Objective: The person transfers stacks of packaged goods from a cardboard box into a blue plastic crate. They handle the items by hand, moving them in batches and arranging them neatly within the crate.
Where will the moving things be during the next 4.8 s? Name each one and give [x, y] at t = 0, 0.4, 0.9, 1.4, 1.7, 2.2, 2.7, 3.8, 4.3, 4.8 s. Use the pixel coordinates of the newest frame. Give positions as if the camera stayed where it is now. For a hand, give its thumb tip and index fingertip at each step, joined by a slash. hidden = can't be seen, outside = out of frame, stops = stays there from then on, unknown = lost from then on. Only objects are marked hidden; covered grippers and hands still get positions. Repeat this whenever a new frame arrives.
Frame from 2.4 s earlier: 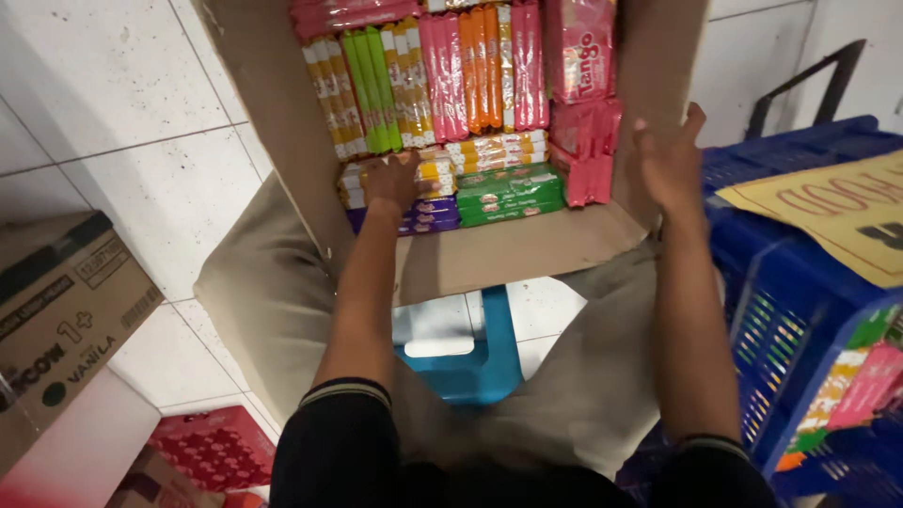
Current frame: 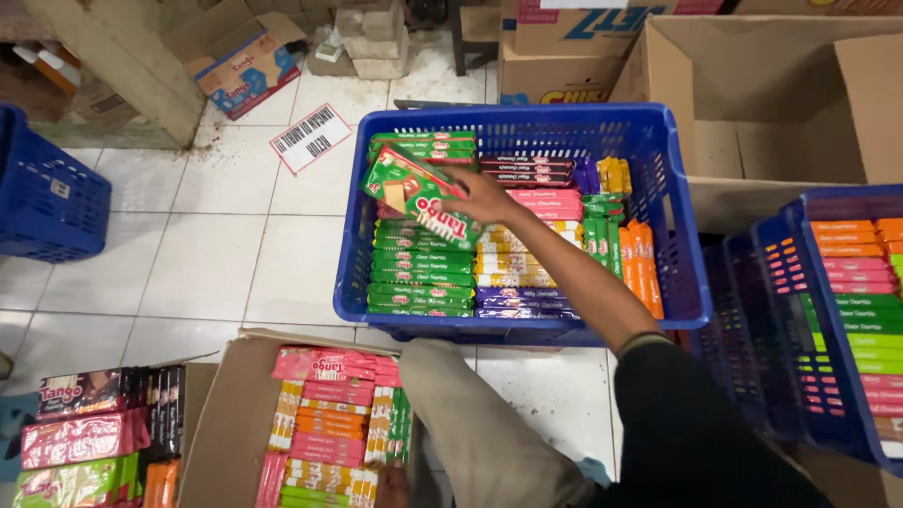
green Tango wafer stack: [420, 198] [362, 360] [258, 480] [310, 466] [327, 441] [336, 439] [333, 440] outside outside outside
left hand: [395, 460]/[395, 458] [372, 423]/[364, 403] [312, 483]/[258, 487] [363, 435]/[322, 423] [380, 418]/[345, 415] [386, 428]/[349, 419] [383, 427]/[345, 419] outside outside outside
right hand: [440, 213]/[443, 182] [403, 351]/[394, 326] [345, 375]/[334, 341] [343, 357]/[352, 345] [354, 352]/[362, 343] [350, 353]/[355, 345] [348, 351]/[352, 344] [349, 345]/[358, 330] [346, 346]/[354, 337] [345, 353]/[354, 341]

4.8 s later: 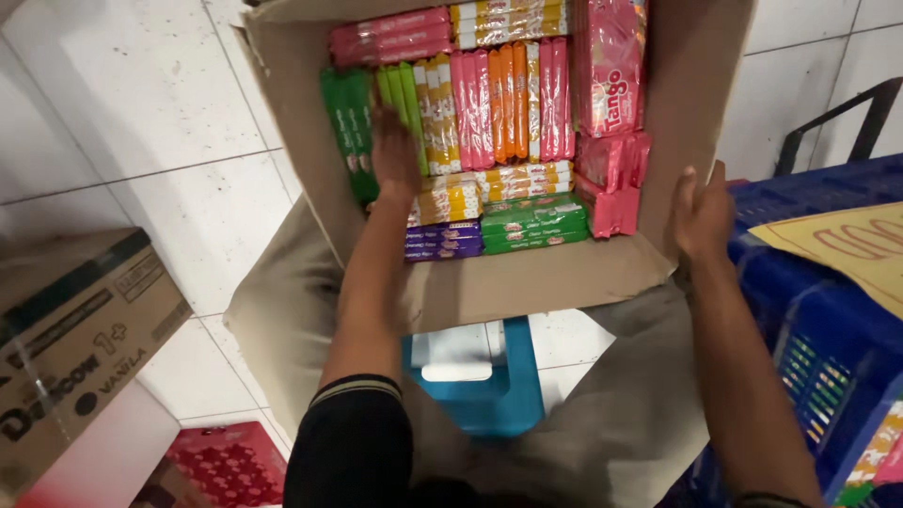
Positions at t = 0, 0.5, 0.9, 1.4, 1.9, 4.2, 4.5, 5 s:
green Tango wafer stack: hidden hidden hidden hidden hidden outside outside [516, 172]
left hand: [401, 156]/[400, 121] [447, 232]/[447, 180] [441, 235]/[455, 190] [451, 243]/[441, 179] [467, 242]/[471, 182] [493, 290]/[505, 284] [491, 255]/[477, 213] [436, 215]/[410, 189]
right hand: [690, 172]/[700, 166] [684, 170]/[687, 164] [669, 168]/[686, 159] [672, 162]/[683, 154] [671, 172]/[680, 166] outside outside [517, 203]/[552, 147]

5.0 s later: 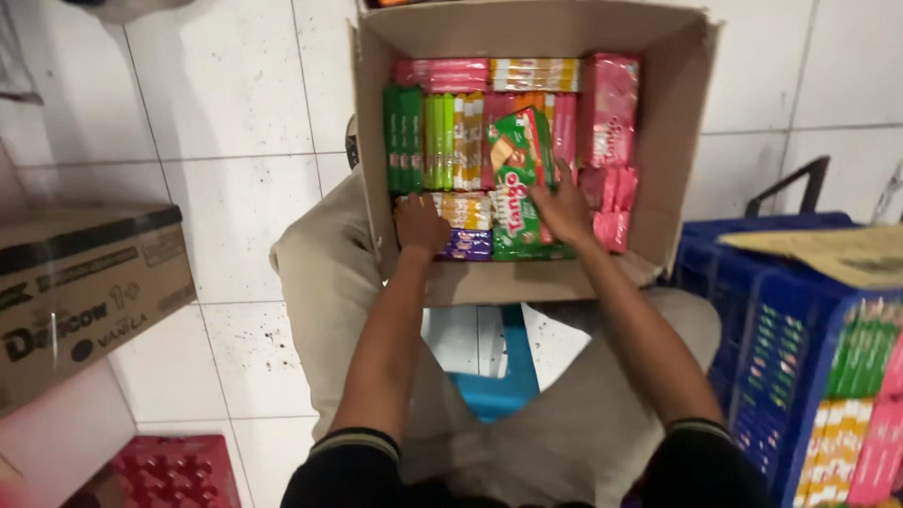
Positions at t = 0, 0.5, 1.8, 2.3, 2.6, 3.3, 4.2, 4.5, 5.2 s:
green Tango wafer stack: [523, 176] [452, 137] [406, 110] stops
pink Tango wafer stack: [882, 449] [882, 449] [882, 449] [882, 449] [882, 449] [826, 394] outside [854, 386] [485, 94]
left hand: [447, 223]/[428, 199] [431, 199]/[410, 153] [469, 220]/[466, 202] [459, 263]/[468, 266] [465, 247]/[462, 266] [439, 262]/[435, 236] [443, 253]/[435, 231] [447, 264]/[432, 235] [451, 190]/[435, 166]
right hand: [523, 193]/[554, 161] [424, 156]/[464, 135] [533, 210]/[539, 183] [747, 426]/[752, 410] [743, 451]/[736, 463] [777, 384]/[819, 369] [853, 413]/outside [829, 384]/[849, 331] [495, 125]/[521, 74]

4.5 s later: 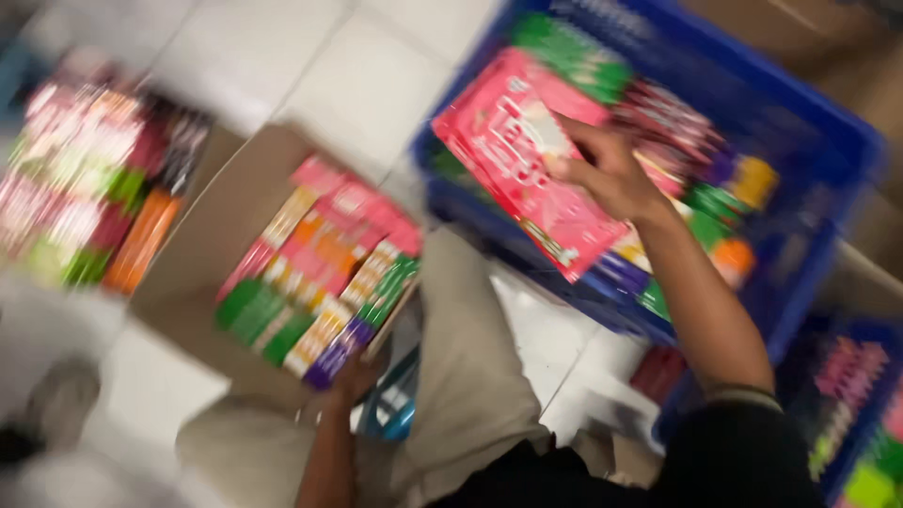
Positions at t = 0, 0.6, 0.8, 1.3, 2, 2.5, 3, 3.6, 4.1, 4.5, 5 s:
pink Tango wafer stack: [529, 162] [266, 248] [237, 244] [234, 269] [246, 272] stops
left hand: [390, 362]/[370, 355] [348, 314]/[328, 311] [314, 303]/[279, 292] [311, 297]/[280, 286] [313, 301]/[283, 288] [296, 289]/[263, 282] [287, 282]/[254, 261] [323, 317]/[307, 294] [356, 314]/[346, 299] [365, 310]/[362, 300] [489, 284]/[493, 251]
right hand: [548, 172]/[530, 132] [289, 257]/[275, 216] [266, 254]/[235, 231] [244, 281]/[218, 273] [259, 251]/[274, 229] [252, 258]/[264, 229] [305, 266]/[325, 248] [337, 319]/[345, 310] [351, 302]/[346, 286] [332, 289]/[335, 270] [618, 252]/[631, 222]

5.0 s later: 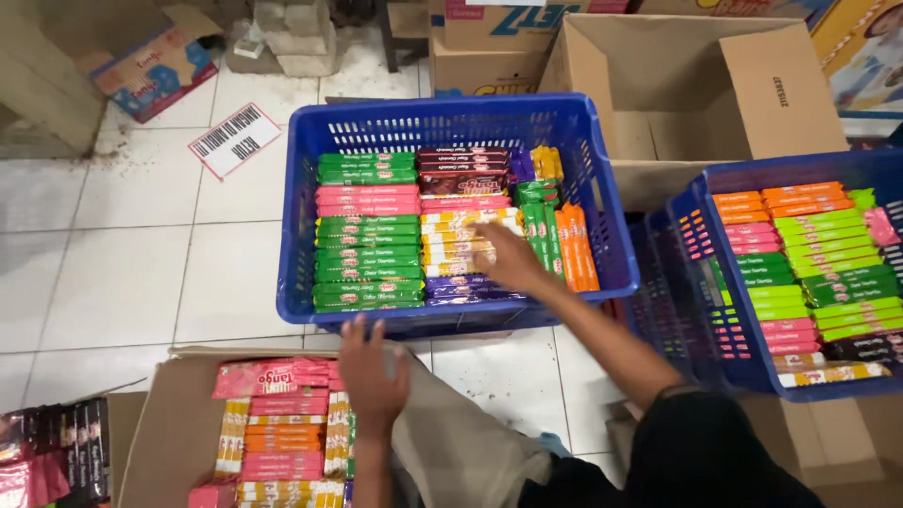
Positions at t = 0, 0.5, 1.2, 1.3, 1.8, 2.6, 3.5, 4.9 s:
yellow and white Tango wafer stack: [470, 226] [472, 223] [471, 217] [471, 214] [445, 202] [250, 489] [205, 442] [199, 447]
left hand: [399, 354]/[383, 327] [437, 332]/[431, 306] [429, 335]/[429, 311] [429, 335]/[428, 310] [447, 335]/[423, 302] [229, 488]/outside [218, 440]/[192, 413] [211, 461]/[178, 434]
right hand: [473, 259]/[465, 232] [486, 248]/[469, 212] [483, 235]/[476, 200] [484, 226]/[478, 194] [468, 204]/[464, 211] [320, 385]/[313, 379] [253, 362]/[246, 341] [244, 411]/[239, 406]

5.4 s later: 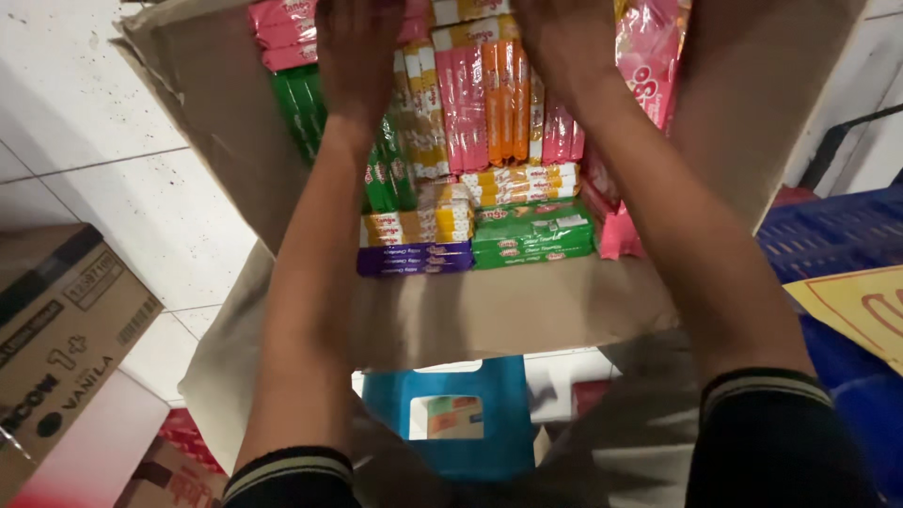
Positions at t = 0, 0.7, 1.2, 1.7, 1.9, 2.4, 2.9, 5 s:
yellow and white Tango wafer stack: [502, 81] [473, 160] [535, 206] [522, 212] [517, 215] [525, 212] [527, 212] hidden
left hand: [365, 45]/outside [400, 110]/[406, 41] [484, 239]/[464, 182] [473, 242]/[454, 207] [472, 243]/[466, 197] [507, 244]/[524, 190] [488, 246]/[462, 201] unknown

